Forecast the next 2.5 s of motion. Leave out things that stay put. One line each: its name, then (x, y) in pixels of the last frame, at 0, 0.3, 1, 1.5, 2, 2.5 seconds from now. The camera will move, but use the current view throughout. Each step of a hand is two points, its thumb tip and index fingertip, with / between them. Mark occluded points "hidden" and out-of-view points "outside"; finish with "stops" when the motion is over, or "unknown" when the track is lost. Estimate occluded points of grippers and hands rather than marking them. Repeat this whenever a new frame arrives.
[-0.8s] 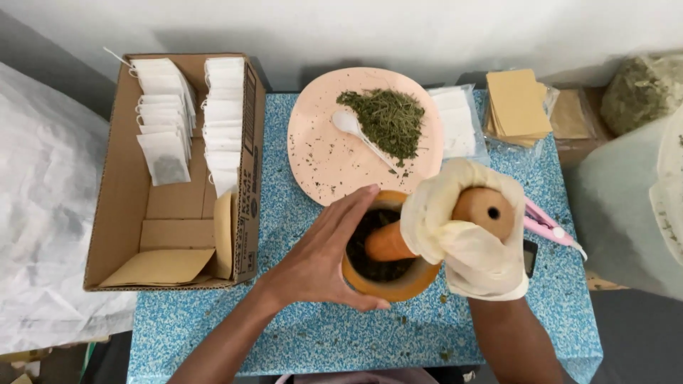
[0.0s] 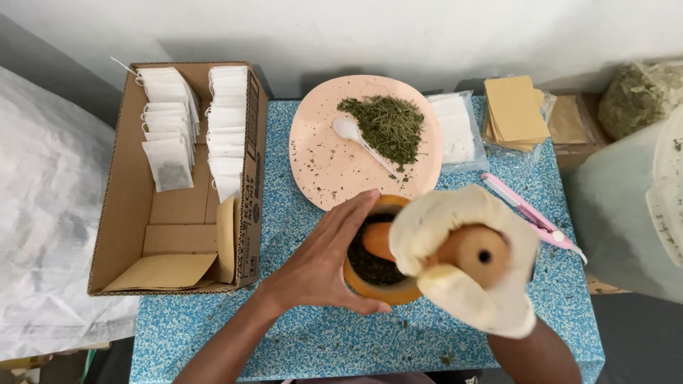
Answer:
wooden pestle: (448, 251) (406, 237) (453, 270) (441, 259) (442, 250) (433, 255)
right hand: (410, 262)/(408, 241) (367, 253)/(369, 241) (415, 290)/(414, 262) (402, 265)/(408, 247) (414, 255)/(417, 238) (396, 268)/(401, 246)

